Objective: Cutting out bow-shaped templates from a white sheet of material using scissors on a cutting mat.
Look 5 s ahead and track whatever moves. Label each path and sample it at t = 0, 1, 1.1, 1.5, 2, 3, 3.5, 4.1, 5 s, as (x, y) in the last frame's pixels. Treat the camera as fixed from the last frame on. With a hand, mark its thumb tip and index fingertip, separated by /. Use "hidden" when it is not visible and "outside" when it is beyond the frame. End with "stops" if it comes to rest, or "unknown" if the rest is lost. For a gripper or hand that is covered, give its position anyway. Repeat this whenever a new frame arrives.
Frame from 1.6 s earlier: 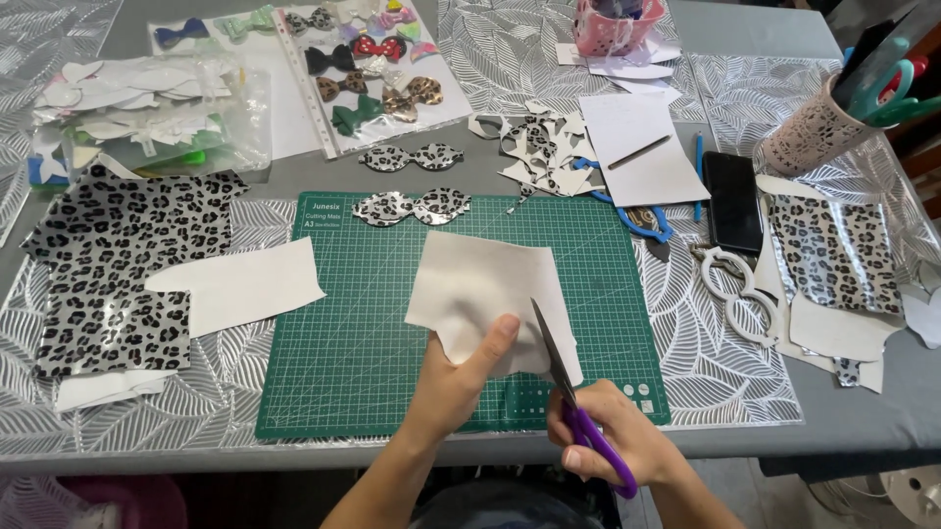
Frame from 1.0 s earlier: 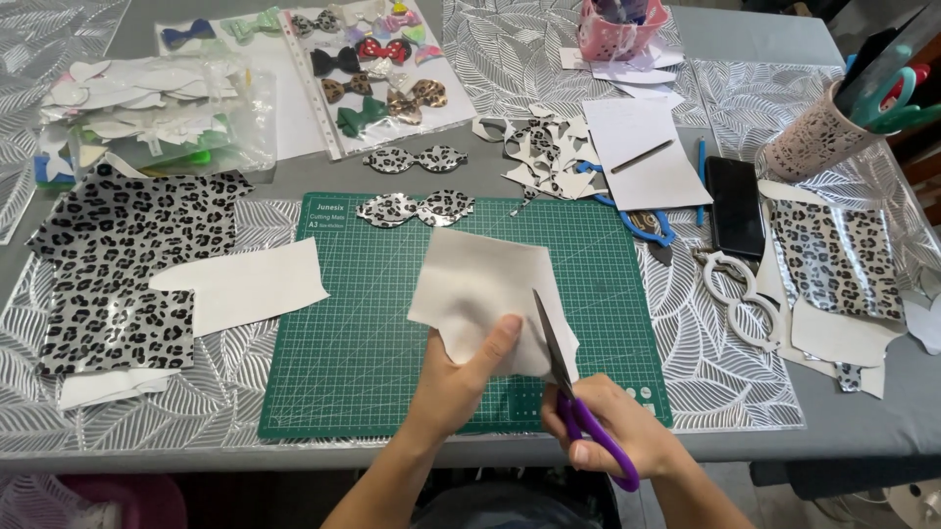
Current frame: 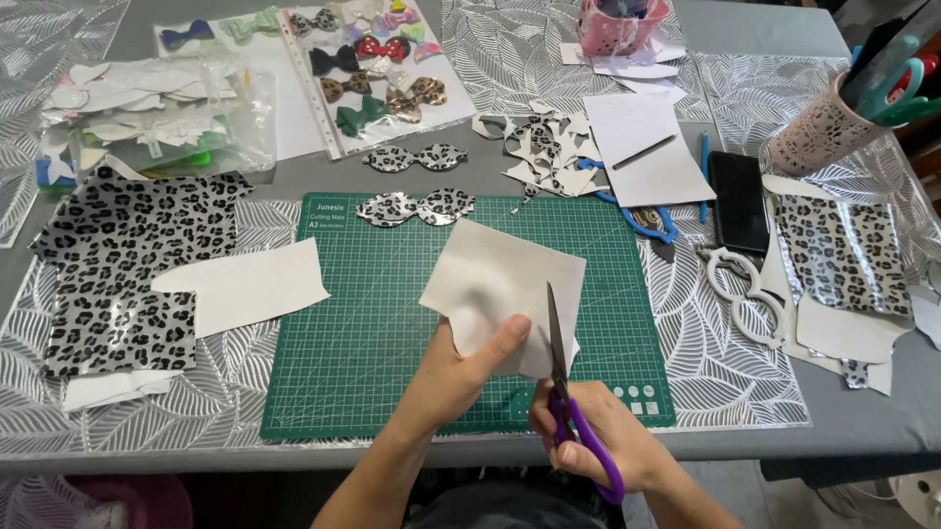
purple-handled scissors: (562, 389) (568, 394) (568, 396) (565, 397) (559, 410) (567, 448) (570, 447) (573, 440) (578, 441)
white sheet with leopard-print reverse: (504, 295) (507, 298) (507, 299) (504, 308) (518, 339) (543, 355) (544, 354) (540, 354) (538, 364)
left hand: (521, 321)/(525, 306) (524, 326)/(529, 302) (524, 326)/(531, 305) (509, 330)/(504, 295) (517, 331)/(502, 302) (533, 366)/(540, 301) (533, 365)/(541, 295) (539, 341)/(512, 360) (539, 347)/(482, 369)
right hand: (559, 450)/(555, 440) (551, 447)/(563, 451) (550, 446)/(563, 451) (550, 450)/(567, 452) (552, 456)/(568, 462) (551, 466)/(546, 463) (550, 460)/(550, 464) (547, 455)/(559, 470) (549, 454)/(540, 471)

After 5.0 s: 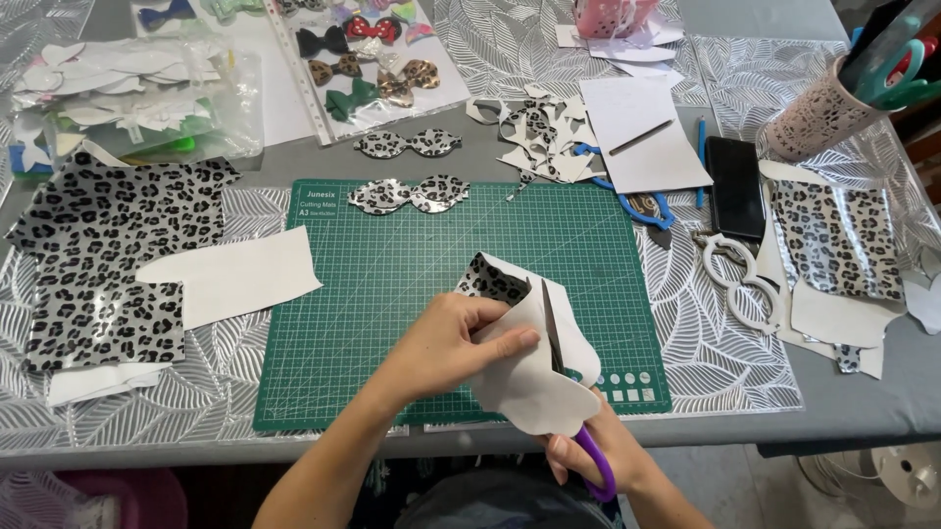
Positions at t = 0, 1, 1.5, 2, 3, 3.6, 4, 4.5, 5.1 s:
purple-handled scissors: (575, 426) (564, 385) (565, 384) (582, 364) (568, 405) (600, 405) (540, 366) (534, 356) (532, 352)
white sheet with leopard-print reverse: (535, 350) (523, 356) (515, 366) (522, 339) (486, 285) (475, 282) (484, 306) stops
left hand: (536, 333)/(478, 356) (534, 322)/(486, 360) (532, 317)/(479, 354) (493, 271)/(528, 298) (490, 294)/(493, 274) (466, 281)/(471, 252) (480, 320)/(479, 286) (480, 331)/(505, 355) (471, 329)/(505, 341)
right hand: (547, 440)/(537, 456) (554, 438)/(555, 444) (562, 444)/(555, 444) (566, 408)/(570, 417) (580, 467)/(552, 458) (658, 459)/(611, 470) (549, 429)/(519, 416) (525, 414)/(506, 400) (535, 414)/(506, 398)

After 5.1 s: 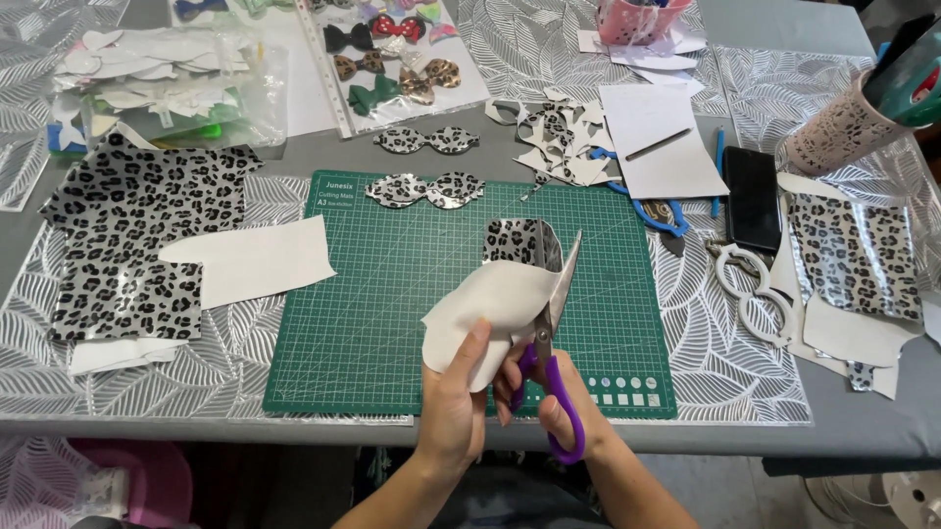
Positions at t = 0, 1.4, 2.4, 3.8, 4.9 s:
purple-handled scissors: (543, 348) (575, 368) (593, 387) (591, 380) (561, 365)
left hand: (483, 323)/(516, 337) (493, 339)/(500, 313) (490, 341)/(497, 314) (502, 342)/(500, 337) (530, 331)/(507, 332)
right hand: (544, 407)/(515, 393) (566, 429)/(559, 421) (590, 456)/(601, 437) (585, 449)/(600, 430) (545, 423)/(529, 404)

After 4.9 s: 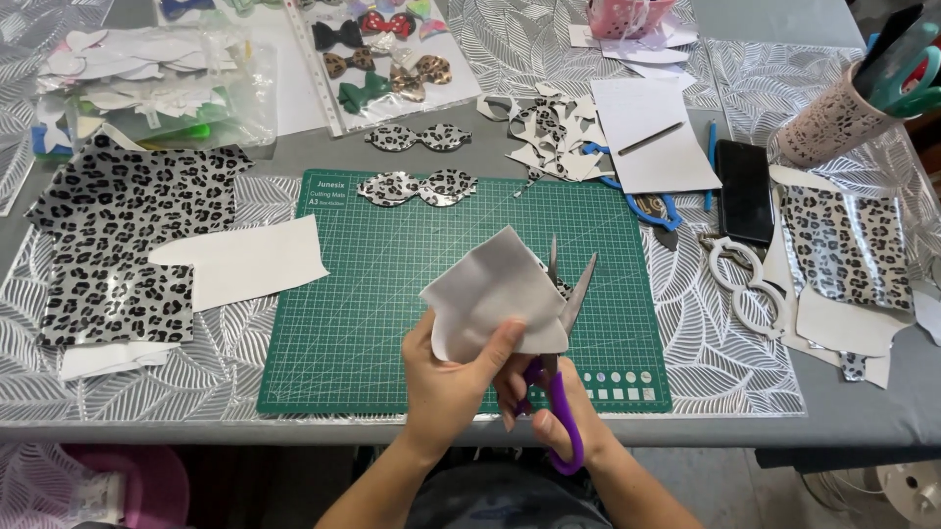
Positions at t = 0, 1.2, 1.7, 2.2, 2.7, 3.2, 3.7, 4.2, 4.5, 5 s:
purple-handled scissors: (551, 360) (563, 365) (565, 369) (572, 363) (548, 363) (545, 366) (550, 362) (554, 357) (559, 359) (569, 369)
left hand: (520, 327)/(498, 328) (514, 335)/(497, 287) (510, 332)/(492, 279) (462, 316)/(459, 256) (530, 299)/(524, 289) (526, 302)/(514, 282) (535, 307)/(514, 293) (488, 308)/(529, 296) (466, 307)/(525, 301) (526, 335)/(485, 309)
right hand: (535, 418)/(521, 399) (547, 424)/(544, 408) (544, 419)/(552, 415) (545, 397)/(552, 410) (519, 402)/(525, 419) (518, 417)/(523, 410) (520, 412)/(525, 404) (530, 406)/(532, 398) (536, 407)/(543, 407) (549, 422)/(564, 417)

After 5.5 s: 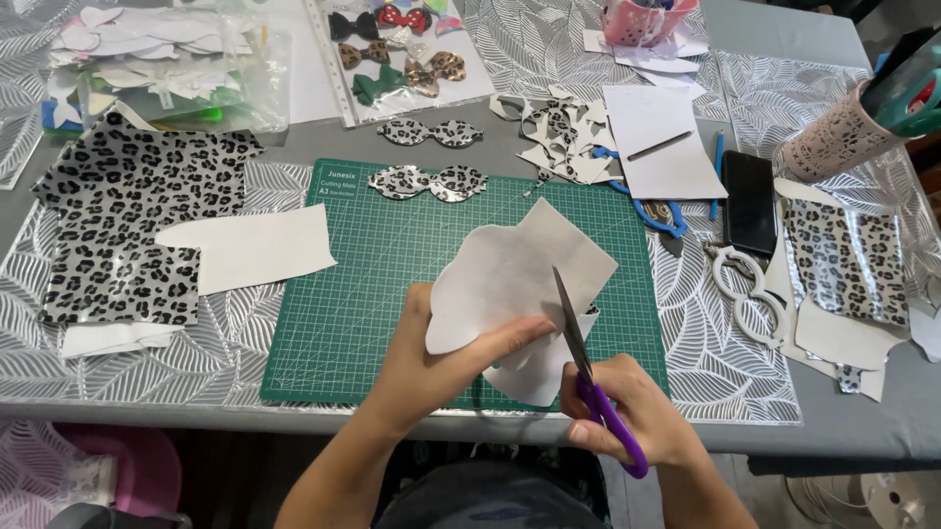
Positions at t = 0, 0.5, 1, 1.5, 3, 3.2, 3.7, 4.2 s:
purple-handled scissors: (585, 378) (582, 373) (568, 367) (568, 363) (581, 358) (582, 357) (583, 354) (591, 363)
left hand: (528, 343)/(479, 307) (544, 300)/(534, 283) (562, 311)/(543, 365) (560, 317)/(548, 361) (554, 304)/(544, 269) (555, 300)/(542, 274) (556, 301)/(545, 267) (558, 309)/(560, 276)
right hand: (565, 431)/(583, 423) (558, 423)/(579, 420) (539, 399)/(522, 408) (543, 404)/(518, 402) (556, 399)/(566, 407) (558, 400)/(564, 404) (564, 403)/(567, 396) (581, 420)/(597, 411)

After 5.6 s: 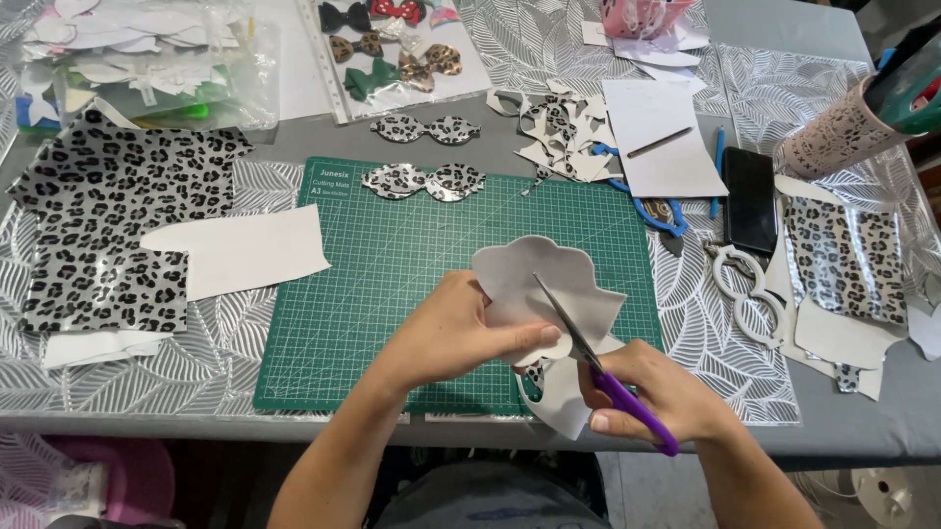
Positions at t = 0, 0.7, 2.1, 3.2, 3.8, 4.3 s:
purple-handled scissors: (594, 364) (588, 358) (585, 381) (564, 385) stops
white sheet with leopard-print reverse: (547, 301) (552, 307) (564, 313) (563, 321) (555, 322) (554, 325)
left hand: (555, 334)/(533, 333) (556, 327)/(507, 352) (554, 303)/(534, 327) (555, 302)/(545, 316) (549, 290)/(545, 297) (551, 294)/(548, 307)
right hand: (587, 427)/(605, 412) (584, 423)/(597, 406) (549, 406)/(551, 401) (524, 399)/(518, 409) (517, 394)/(530, 419) (525, 387)/(524, 391)

